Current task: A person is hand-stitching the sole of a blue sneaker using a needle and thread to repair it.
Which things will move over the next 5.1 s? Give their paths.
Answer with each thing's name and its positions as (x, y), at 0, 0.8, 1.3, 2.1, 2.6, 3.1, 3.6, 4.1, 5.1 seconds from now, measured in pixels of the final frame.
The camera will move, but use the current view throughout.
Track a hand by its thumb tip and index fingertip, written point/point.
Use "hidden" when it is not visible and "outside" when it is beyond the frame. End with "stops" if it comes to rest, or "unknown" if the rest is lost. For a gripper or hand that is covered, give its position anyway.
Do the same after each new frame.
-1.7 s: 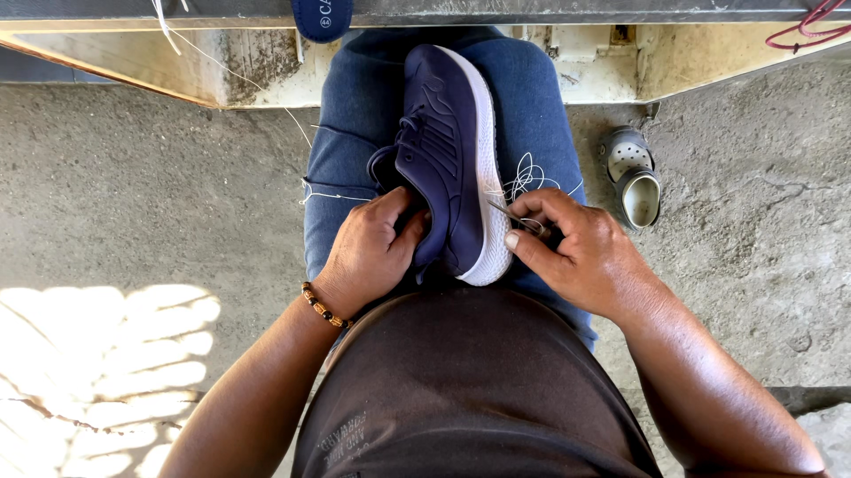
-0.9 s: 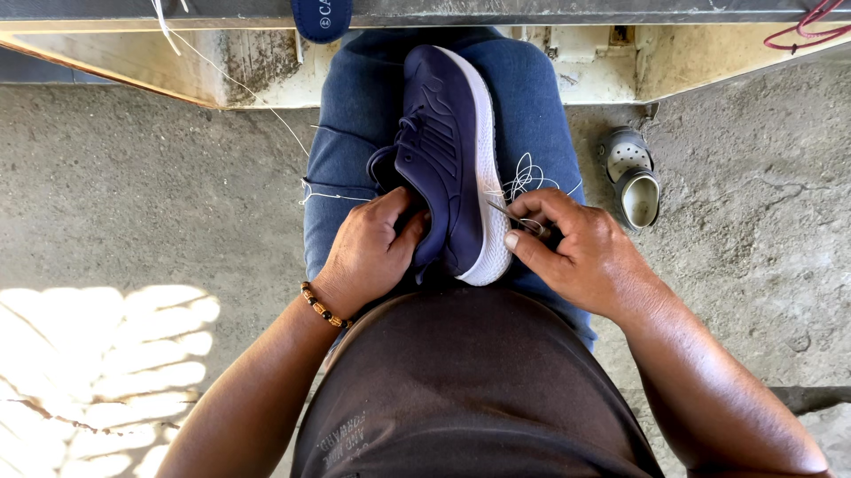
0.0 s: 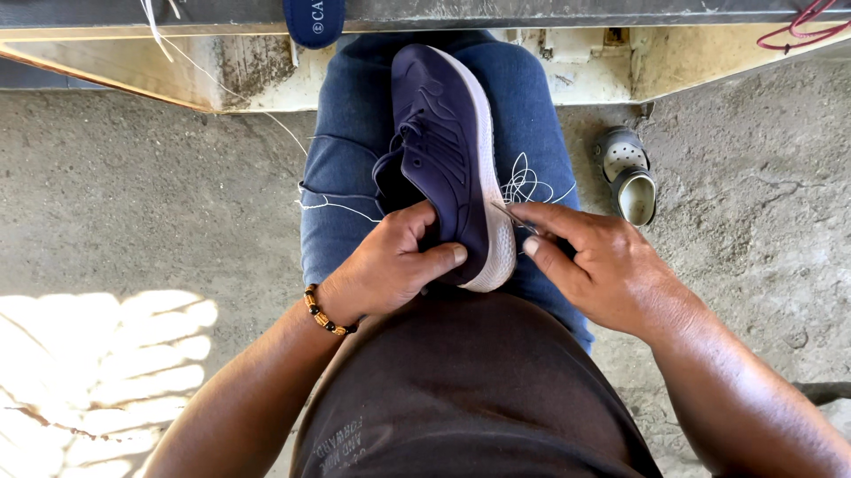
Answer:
navy blue sneaker with white sole: (445, 162) (443, 163) (443, 164) (443, 163) (444, 165) (446, 181) stops
stitching awl needle: (524, 224) (516, 223) (524, 223) (525, 213) (532, 226) (640, 315) (579, 227) (607, 187) (577, 241)
white stitching thread: (523, 182) (523, 184) (522, 186) (512, 190) (518, 199) (582, 213) (541, 249) (523, 159) (676, 58)
left hand: (455, 250)/(456, 244) (450, 249)/(452, 235) (451, 247)/(449, 237) (449, 248)/(450, 234) (453, 242)/(454, 230) (486, 214)/(510, 157) (641, 73)/(656, 52) (557, 50)/outside (665, 109)/(659, 98)
right hand: (532, 239)/(508, 209) (528, 238)/(499, 208) (539, 235)/(510, 207) (533, 220)/(516, 203) (542, 235)/(520, 235) (675, 321)/(609, 228) (563, 240)/(580, 164) (543, 212)/(527, 201) (549, 252)/(542, 218)

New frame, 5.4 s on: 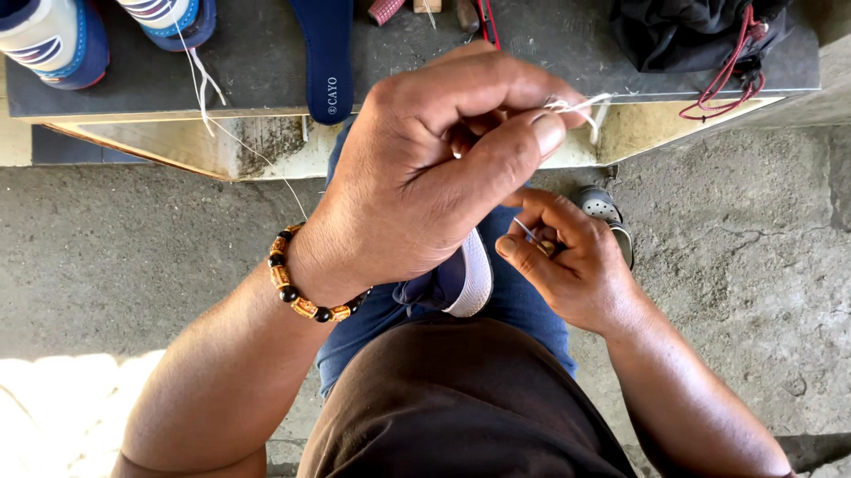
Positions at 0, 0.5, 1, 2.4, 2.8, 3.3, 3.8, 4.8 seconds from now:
navy blue sneaker with white sole: (455, 276) (455, 276) (455, 276) (455, 276) (455, 276) (455, 276) (438, 210) (436, 211)
stitching awl needle: (536, 239) (523, 230) (562, 212) (761, 256) (712, 124) (499, 216) (504, 226) (503, 231)
white stitching thread: (580, 108) (635, 67) (449, 172) (600, 176) (528, 159) (473, 224) (483, 235) (481, 233)
left hand: (552, 123)/(580, 115) (592, 114)/(622, 85) (466, 54)/(506, 16) (468, 181)/(491, 147) (394, 203)/(400, 197) (388, 246)/(383, 247) (419, 255)/(404, 259) (361, 248)/(360, 282)
right hand: (503, 243)/(502, 203) (479, 230)/(491, 240) (522, 217)/(509, 207) (814, 181)/(745, 197) (684, 121)/(704, 88) (491, 231)/(500, 246) (475, 254)/(505, 249) (471, 258)/(499, 258)

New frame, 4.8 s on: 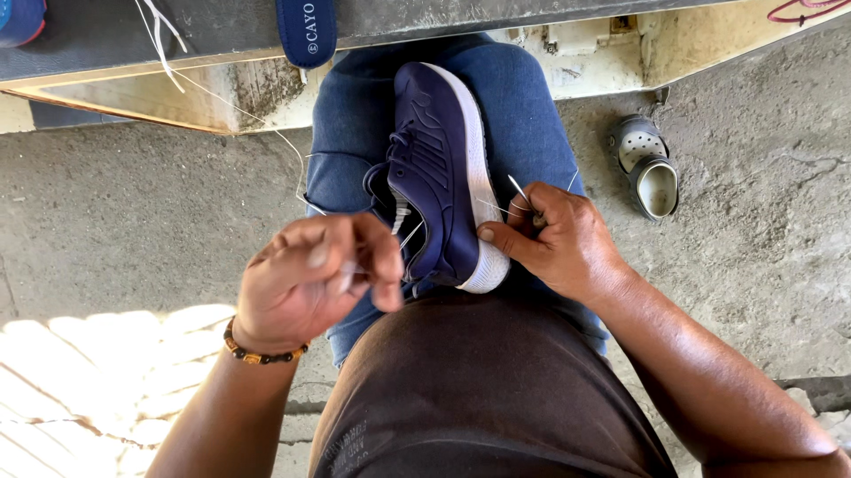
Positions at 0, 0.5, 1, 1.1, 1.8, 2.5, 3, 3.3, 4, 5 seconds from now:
stitching awl needle: (524, 197) (512, 204) (611, 149) (570, 216) (514, 232) (511, 228) (486, 223) (475, 223) (473, 224) (488, 208)
white stitching thread: (495, 207) (498, 217) (535, 196) (534, 186) (534, 186) (534, 186) (534, 186) (534, 186) (534, 186) (333, 196)
left hand: (337, 252)/(339, 292) (381, 221)/(348, 243) (355, 239)/(339, 218) (420, 243)/(416, 221) (448, 248)/(451, 239) (449, 247)/(448, 244) (453, 252)/(455, 247) (452, 253)/(453, 247) (449, 252)/(449, 248) (384, 237)/(402, 238)
right hand: (485, 229)/(519, 229) (479, 234)/(518, 230) (610, 182)/(594, 165) (569, 218)/(542, 197) (530, 244)/(496, 216) (529, 237)/(493, 213) (524, 228)/(489, 221) (506, 231)/(477, 226) (501, 242)/(476, 224) (496, 218)/(505, 207)

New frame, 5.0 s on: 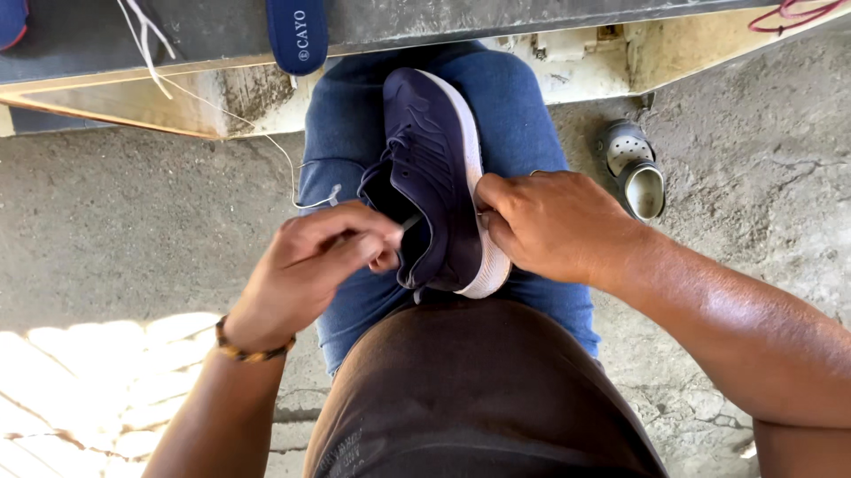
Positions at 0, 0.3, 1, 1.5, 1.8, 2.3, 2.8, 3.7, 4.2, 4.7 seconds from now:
stitching awl needle: (481, 212) (485, 211) (554, 225) (502, 209) (502, 215) (511, 222) (682, 282) (762, 207) (679, 192) (623, 179)
white stitching thread: (326, 200) (332, 202) (508, 207) (487, 213) (484, 215) (491, 221) (577, 236) (637, 199) (610, 147) (517, 153)
left hand: (378, 242)/(395, 243) (422, 235)/(441, 224) (377, 220)/(361, 239) (302, 210)/(283, 233) (303, 210)/(286, 234) (301, 207)/(285, 234) (517, 249)/(522, 210) (599, 240)/(609, 228) (583, 151)/(618, 71) (399, 247)/(393, 228)
right hand: (489, 222)/(498, 211) (491, 223)/(502, 212) (554, 208)/(533, 229) (521, 214)/(514, 208) (512, 218)/(498, 213) (524, 225)/(514, 223) (697, 312)/(661, 241) (799, 290)/(717, 241) (657, 219)/(635, 243) (604, 180)/(598, 149)

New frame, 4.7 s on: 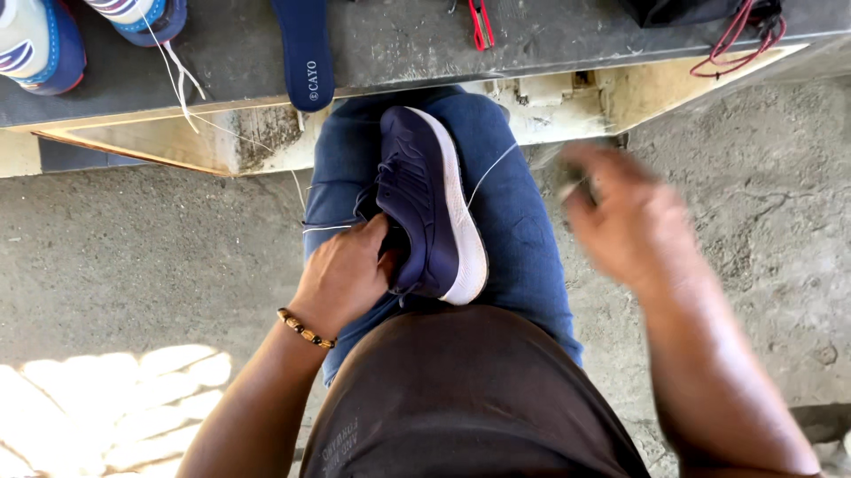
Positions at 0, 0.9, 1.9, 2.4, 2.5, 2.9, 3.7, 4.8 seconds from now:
stitching awl needle: (580, 189) (491, 220) (485, 244) stops
white stitching thread: (492, 170) (517, 202) stops
left hand: (391, 253)/(387, 237) (380, 239)/(355, 248) (440, 259)/(437, 256) (433, 263)/(429, 260) (431, 261)/(427, 261) (436, 256)/(429, 259) stops
right hand: (564, 189)/(558, 164) (458, 250)/(498, 238) (490, 262)/(473, 228) (498, 259)/(473, 233) stops

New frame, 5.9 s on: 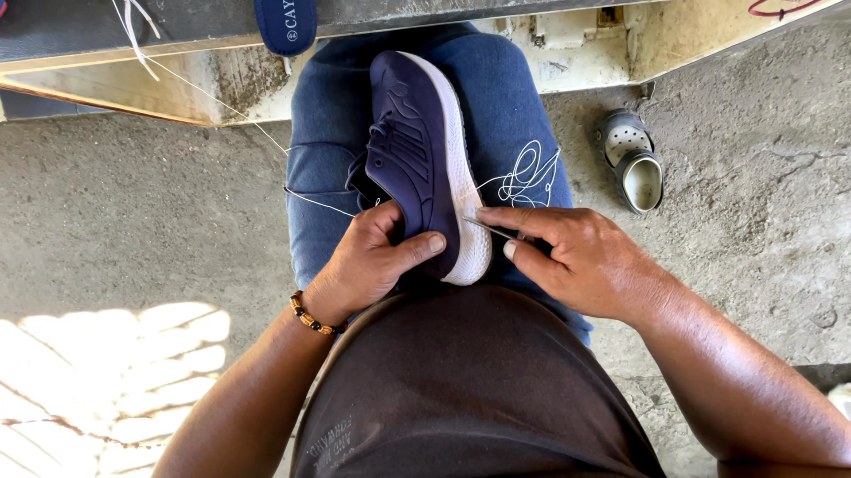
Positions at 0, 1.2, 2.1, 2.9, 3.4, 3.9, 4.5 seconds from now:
left hand: (440, 236)/(431, 233) (445, 230)/(443, 221) (450, 229)/(447, 224) (452, 227)/(445, 225) (448, 226)/(447, 221) (440, 238)/(431, 233) (435, 241)/(434, 233)

